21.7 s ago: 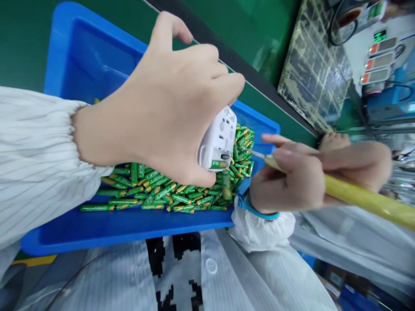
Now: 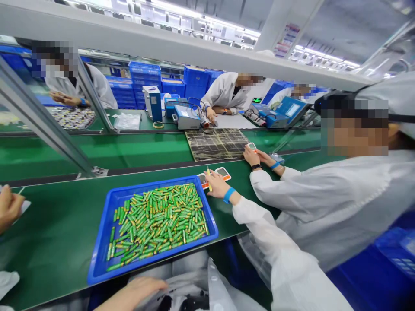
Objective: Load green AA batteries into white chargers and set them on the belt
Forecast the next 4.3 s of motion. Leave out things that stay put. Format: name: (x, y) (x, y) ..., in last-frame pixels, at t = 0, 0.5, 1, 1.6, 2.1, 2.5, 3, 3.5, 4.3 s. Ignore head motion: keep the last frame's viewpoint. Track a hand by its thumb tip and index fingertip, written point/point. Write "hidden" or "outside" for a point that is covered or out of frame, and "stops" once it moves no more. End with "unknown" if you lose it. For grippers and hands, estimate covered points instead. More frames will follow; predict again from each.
yellow-handled pry tool: (209, 179) (202, 159) (170, 180) (183, 182) (180, 192) (197, 184) (192, 188) (203, 179) (219, 166)
white charger device: (204, 181) (189, 159) (155, 181) (161, 191) (162, 196) (157, 190) (159, 192) (144, 180) (79, 190)
white charger device: (214, 180) (214, 180) (214, 180) (214, 180) (214, 180) (214, 180) (214, 180) (214, 180) (212, 166)
right hand: (208, 194)/(202, 182) (187, 164)/(198, 158) (160, 184)/(168, 180) (168, 186)/(175, 185) (166, 194)/(171, 196) (184, 185)/(190, 188) (178, 188)/(186, 190) (195, 171)/(193, 170) (208, 172)/(219, 166)

